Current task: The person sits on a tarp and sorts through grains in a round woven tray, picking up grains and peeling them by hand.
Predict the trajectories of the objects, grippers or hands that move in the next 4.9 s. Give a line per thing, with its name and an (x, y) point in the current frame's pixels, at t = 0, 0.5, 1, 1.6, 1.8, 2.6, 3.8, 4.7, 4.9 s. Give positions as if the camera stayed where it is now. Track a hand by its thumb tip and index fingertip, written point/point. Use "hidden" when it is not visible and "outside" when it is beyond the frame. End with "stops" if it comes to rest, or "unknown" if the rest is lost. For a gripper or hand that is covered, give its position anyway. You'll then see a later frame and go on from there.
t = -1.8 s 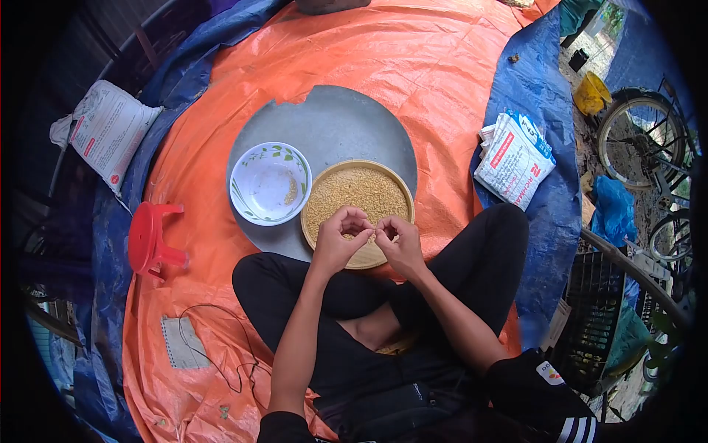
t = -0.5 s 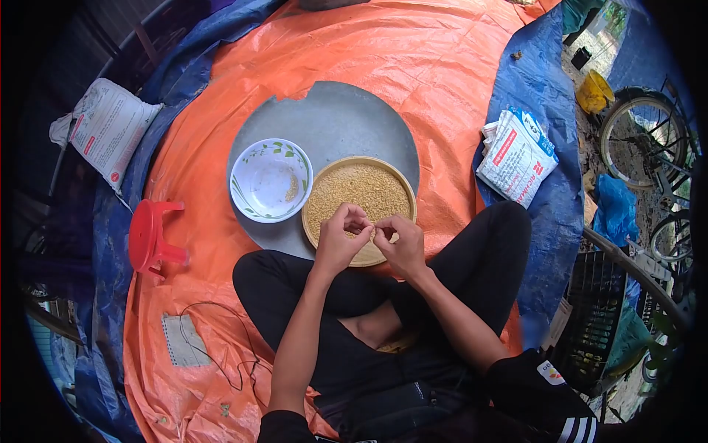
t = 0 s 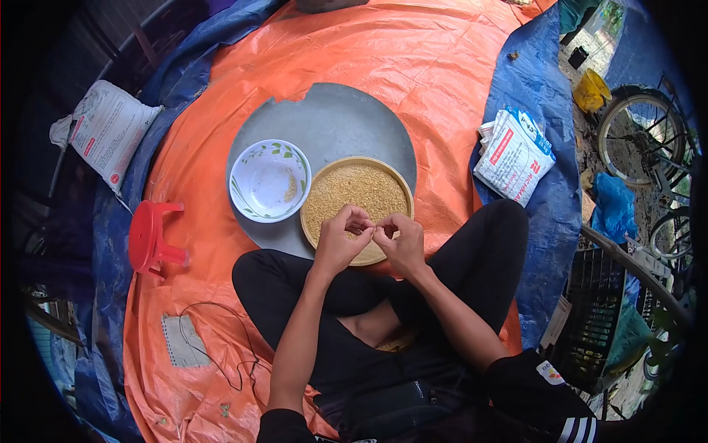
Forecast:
left hand: (371, 228)/(365, 218) (349, 221)/(345, 212) (364, 224)/(366, 217) (369, 226)/(372, 218) (369, 225)/(373, 217) (358, 213)/(358, 205) (316, 204)/(316, 195) (341, 217)/(341, 205) (339, 215)/(338, 205)
right hand: (376, 229)/(382, 228) (395, 215)/(392, 219) (405, 214)/(400, 226) (399, 215)/(396, 224) (398, 216)/(396, 226) (376, 233)/(378, 237) (392, 233)/(393, 229) (370, 247)/(373, 240) (367, 252)/(369, 246)

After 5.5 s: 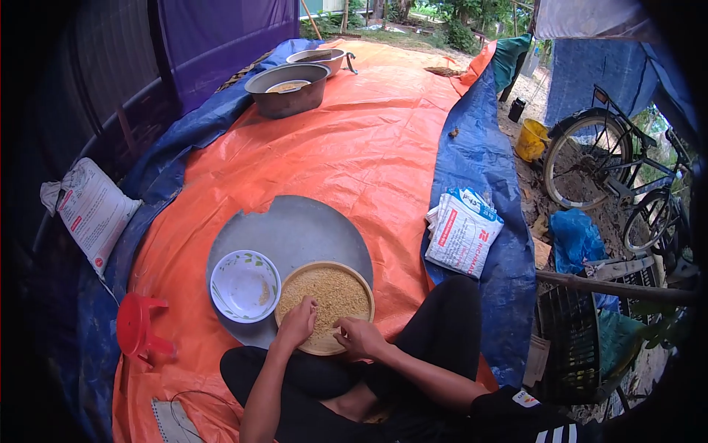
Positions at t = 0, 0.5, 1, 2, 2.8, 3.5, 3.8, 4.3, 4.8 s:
small yellow rice grain: (313, 301) (334, 320) (336, 321) stops
left hand: (315, 314)/(313, 304) (332, 321)/(326, 309) (334, 322)/(329, 310) (333, 326)/(332, 314) (333, 328)/(333, 318) (334, 330)/(333, 318) (335, 326)/(335, 317) (334, 327)/(334, 319) (318, 329)/(317, 320)

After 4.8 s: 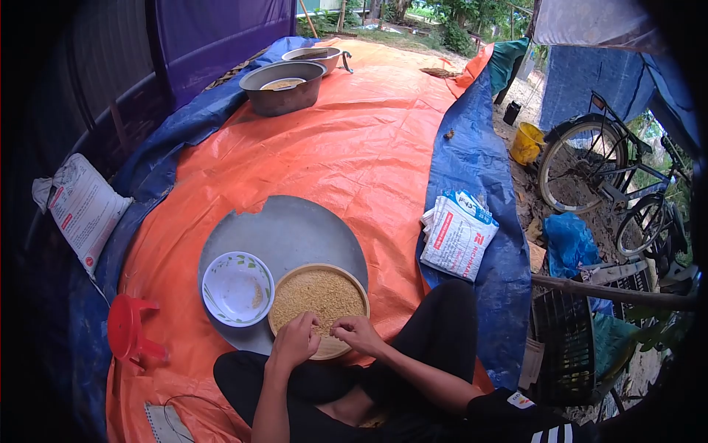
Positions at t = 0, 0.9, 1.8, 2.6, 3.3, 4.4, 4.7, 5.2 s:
small yellow rice grain: (333, 331) (332, 330) (335, 331) (335, 329) (334, 327) (340, 326) (340, 325) (321, 320)
left hand: (313, 333)/(312, 325) (330, 333)/(329, 327) (333, 335)/(332, 329) (333, 333)/(330, 325) (332, 332)/(330, 324) (336, 332)/(336, 326) (336, 333)/(336, 326) (319, 326)/(313, 314)

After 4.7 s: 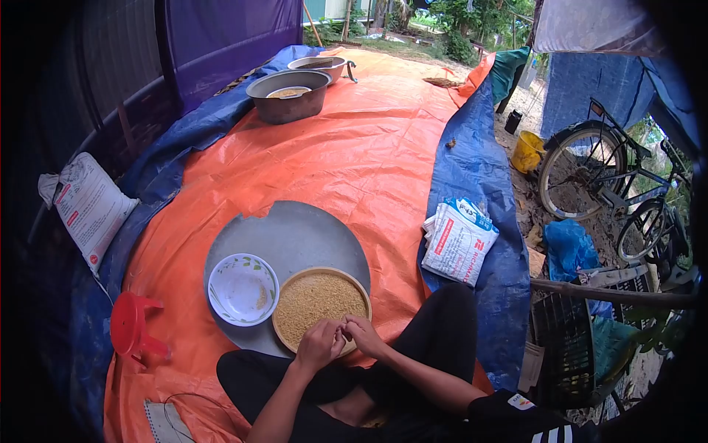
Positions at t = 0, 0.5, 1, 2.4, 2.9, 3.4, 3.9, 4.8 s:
small yellow rice grain: (343, 326) (325, 319) (230, 290) hidden hidden hidden hidden hidden
left hand: (339, 333)/(339, 326) (322, 325)/(317, 314) (242, 302)/(231, 291) (291, 313)/(292, 305) (329, 327)/(328, 319) stops
right hand: (345, 324)/(347, 333) (341, 326)/(342, 335) (310, 343)/(311, 340) (332, 321)/(336, 317) (336, 323)/(333, 324) (333, 317)/(328, 321) (332, 319)/(328, 323) (329, 324)/(326, 326)

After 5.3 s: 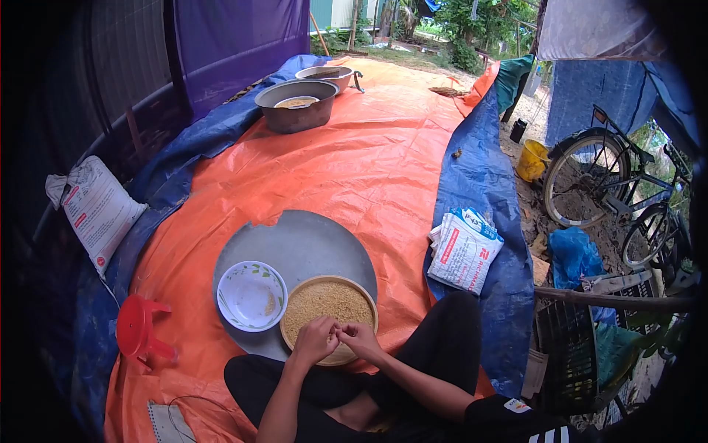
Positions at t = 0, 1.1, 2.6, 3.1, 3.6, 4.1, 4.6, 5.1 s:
left hand: (336, 336)/(336, 329) (338, 331)/(341, 320) (342, 333)/(343, 325) (295, 346)/(294, 337) (333, 334)/(332, 323) (339, 338)/(340, 330) stops

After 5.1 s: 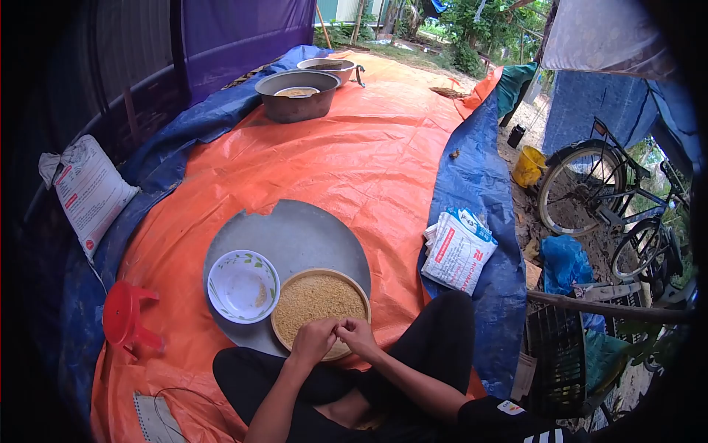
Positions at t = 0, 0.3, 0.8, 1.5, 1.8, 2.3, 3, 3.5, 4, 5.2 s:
small yellow rice grain: (336, 327) (334, 325) (335, 324) (339, 325) (339, 322) (336, 322) (332, 321) (247, 293) hidden hidden
left hand: (335, 332)/(334, 328) (334, 328)/(332, 322) (333, 328)/(332, 322) (335, 331)/(335, 325) (336, 329)/(339, 320) (333, 327)/(332, 315) (331, 323)/(328, 315) (253, 300)/(247, 292) (237, 293)/(230, 291) (318, 314)/(316, 302)
right hand: (335, 327)/(335, 331) (334, 326)/(332, 328) (333, 326)/(333, 328) (336, 326)/(336, 327) (336, 324)/(335, 328) (334, 325)/(331, 325) (332, 323)/(329, 324) (332, 331)/(332, 339) (290, 350)/(289, 347) (336, 340)/(336, 335)

